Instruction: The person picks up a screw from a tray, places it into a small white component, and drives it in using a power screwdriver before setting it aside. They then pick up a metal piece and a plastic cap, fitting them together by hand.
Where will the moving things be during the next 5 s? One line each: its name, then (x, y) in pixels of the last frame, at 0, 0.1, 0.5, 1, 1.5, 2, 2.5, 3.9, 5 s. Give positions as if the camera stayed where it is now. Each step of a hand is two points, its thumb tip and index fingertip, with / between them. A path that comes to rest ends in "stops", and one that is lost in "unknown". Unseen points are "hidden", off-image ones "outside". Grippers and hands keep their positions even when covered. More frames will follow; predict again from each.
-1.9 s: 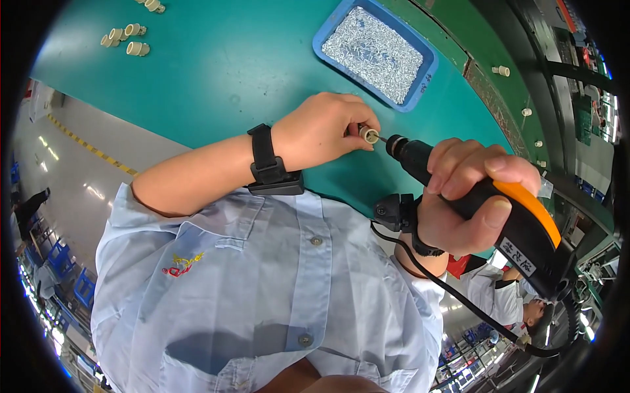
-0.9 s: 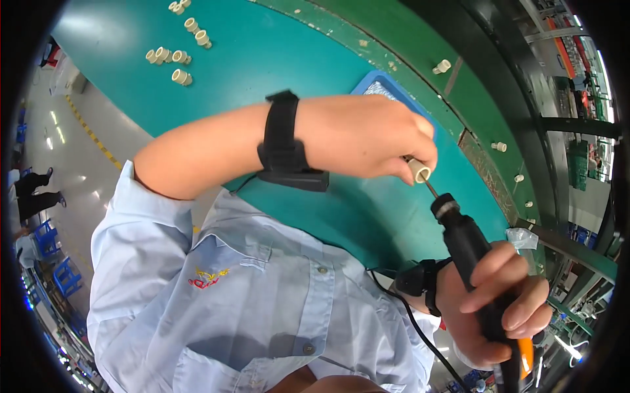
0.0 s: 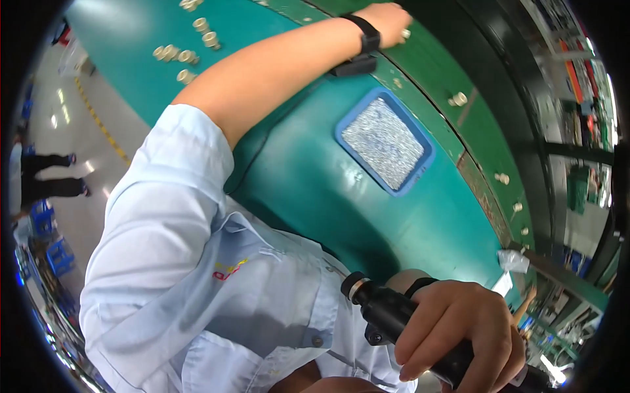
black and orange power screwdriver: (433, 344) (426, 337) (389, 346) (451, 298) (464, 272) (468, 265) (476, 257) (450, 260) (436, 217)
small white plastic component: (405, 34) (410, 35) (469, 147) stops
small white plastic component: (186, 77) (186, 77) (186, 77) (237, 91) (362, 189) stops
left hand: (402, 39)/(402, 29) (403, 49)/(411, 33) (194, 67)/(177, 61) (248, 99)/(240, 89) (360, 197)/(363, 187) (380, 151)/(381, 146) (395, 163)/(397, 158) (366, 191)/(379, 181) (362, 197)/(369, 189)
right hand: outside outside/(463, 389) outside (464, 332)/(479, 301) (485, 286)/(491, 259) (485, 277)/(489, 253) (508, 280)/(510, 243) (482, 303)/(482, 253) (439, 221)/(438, 195)

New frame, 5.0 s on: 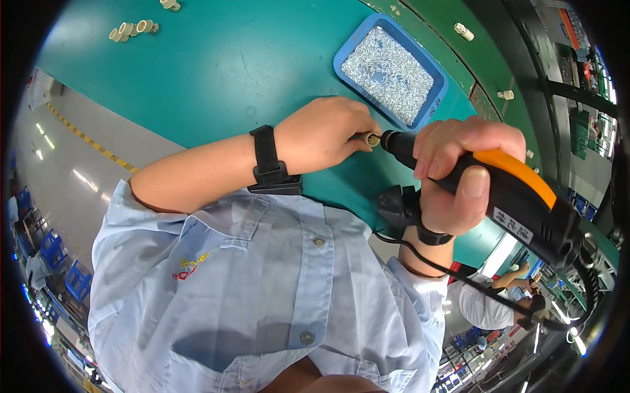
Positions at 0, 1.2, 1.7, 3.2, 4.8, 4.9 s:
black and orange power screwdriver: (482, 182) (510, 234) (513, 251) (480, 198) (503, 230) (504, 234)
small white plastic component: (371, 140) (367, 139) (367, 139) (371, 143) outside hidden
small white plastic component: (169, 3) (169, 3) (169, 3) (169, 3) hidden (236, 19)
left hand: (365, 148)/(373, 138) (398, 100)/(400, 89) (405, 119)/(407, 113) (359, 151)/(378, 139) (175, 8)/(178, 3) (230, 24)/(233, 22)
right hand: (490, 190)/(480, 147) (537, 261)/(542, 223) (545, 298)/(552, 255) (503, 213)/(490, 158) (532, 250)/(531, 218) (531, 260)/(533, 223)

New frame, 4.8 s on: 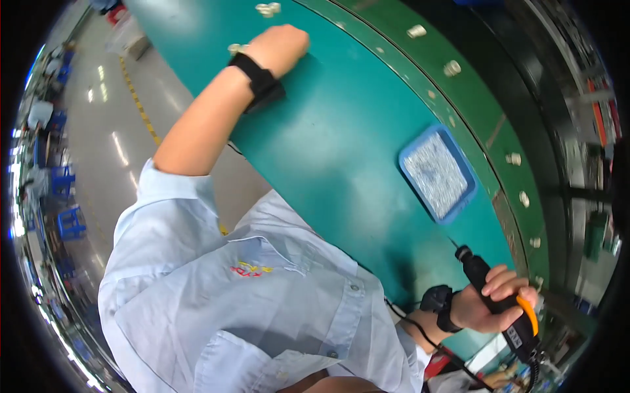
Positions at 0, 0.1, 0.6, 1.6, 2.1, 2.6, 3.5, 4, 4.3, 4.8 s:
black and orange power screwdriver: (497, 298) (498, 300) (496, 303) (498, 297) (504, 292) (485, 302) (480, 278) (473, 267) (476, 260) (492, 300)
small white plastic component: hidden (346, 92) (414, 209) (405, 230) stops
left hand: (291, 52)/(294, 50) (335, 92)/(337, 91) (389, 231)/(397, 229) (447, 176)/(446, 171) (440, 171)/(445, 166) (413, 230)/(419, 227) (396, 238)/(408, 228) (398, 237)/(408, 229) (397, 238)/(408, 229) (430, 182)/(429, 175)
right hand: (519, 313)/(521, 289) (517, 319)/(522, 292) (511, 330)/(521, 297) (517, 329)/(529, 291) (524, 317)/(534, 275) (511, 358)/(526, 311) (498, 310)/(501, 263) (482, 280)/(478, 252) (481, 273)/(478, 242) (512, 331)/(519, 296)

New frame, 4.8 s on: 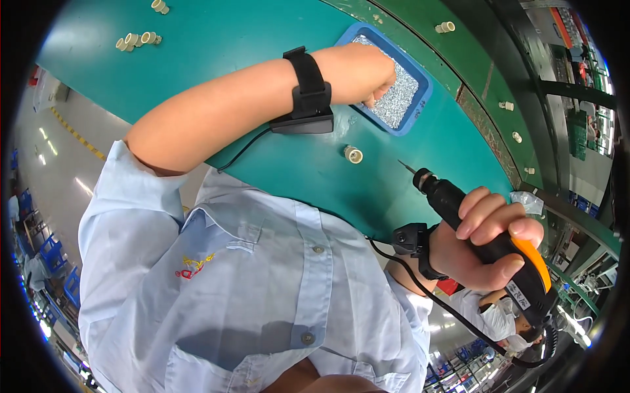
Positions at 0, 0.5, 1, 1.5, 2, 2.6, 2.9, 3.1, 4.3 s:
black and orange power screwdriver: (487, 236) (496, 239) (483, 255) (477, 245) (460, 227) (456, 184) (458, 170) (489, 237) (491, 228)
small white plastic component: (353, 154) (353, 154) (353, 154) (353, 154) (357, 153) (358, 150) (359, 145) (366, 91) outside
small white plastic component: (151, 38) (151, 38) (151, 38) (151, 38) (151, 38) (151, 38) (151, 38) (151, 38) (263, 72)
small silver screw: hidden hidden (379, 166) (377, 179) hidden hidden hidden hidden hidden
left hand: (372, 93)/(369, 86) (382, 88)/(383, 85) (367, 167)/(373, 163) (365, 167)/(368, 157) (355, 167)/(366, 150) (355, 161)/(364, 147) (355, 157)/(365, 144) (361, 98)/(366, 84) (256, 81)/(260, 71)
right hand: (521, 280)/(524, 227) (529, 283)/(532, 231) (520, 317)/(529, 264) (515, 298)/(518, 233) (491, 265)/(487, 196) (473, 176)/(459, 141) (474, 169)/(458, 137) (524, 287)/(529, 241) (518, 258)/(520, 216)

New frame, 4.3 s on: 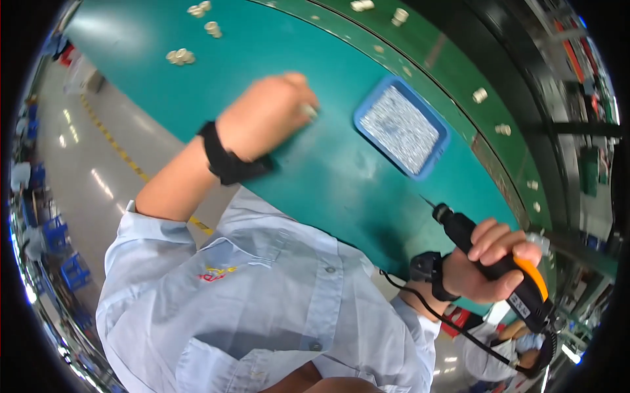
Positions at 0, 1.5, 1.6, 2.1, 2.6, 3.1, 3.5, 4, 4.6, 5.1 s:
black and orange power screwdriver: (494, 260) (493, 253) (494, 251) (498, 243) (485, 262) (478, 246) (466, 229) (457, 222) (495, 264) (494, 261)
small white plastic component: (309, 111) (380, 188) stops
left hand: (300, 117)/(304, 109) (407, 129)/(410, 123) (406, 131)/(409, 125) (408, 136)/(412, 131) (390, 199)/(394, 194) (381, 196)/(395, 183) (379, 198)/(388, 188) (380, 200)/(389, 191) (402, 155)/(410, 146) (411, 134)/(416, 128)
right hand: (518, 285)/(520, 249) (519, 278)/(522, 236) (521, 274)/(523, 232) (529, 269)/(528, 222) (524, 322)/(530, 263) (517, 289)/(509, 228) (490, 267)/(487, 206) (467, 232)/(458, 200) (529, 310)/(532, 260) (527, 300)/(531, 253)

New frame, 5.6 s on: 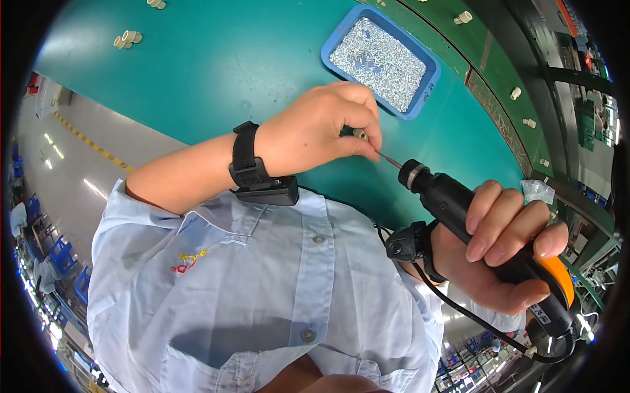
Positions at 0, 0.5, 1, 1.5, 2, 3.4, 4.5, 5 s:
black and orange power screwdriver: (494, 239) (491, 221) (479, 182) (468, 166) (522, 246) (511, 229) (509, 228) (502, 242)
small white plastic component: (360, 134) (360, 134) (366, 131) (366, 132) (358, 15) hidden hidden hidden
left hand: (373, 154)/(373, 145) (371, 145)/(375, 130) (359, 142)/(371, 127) (361, 141)/(368, 128) (353, 29)/(358, 15) (360, 132)/(365, 118) (384, 63)/(384, 58) (370, 156)/(371, 147)
right hand: (537, 313)/(549, 249) (538, 287)/(538, 210) (513, 221)/(497, 145) (485, 173)/(472, 123) (547, 315)/(567, 257) (541, 273)/(549, 215) (546, 278)/(556, 210) (543, 322)/(561, 251)

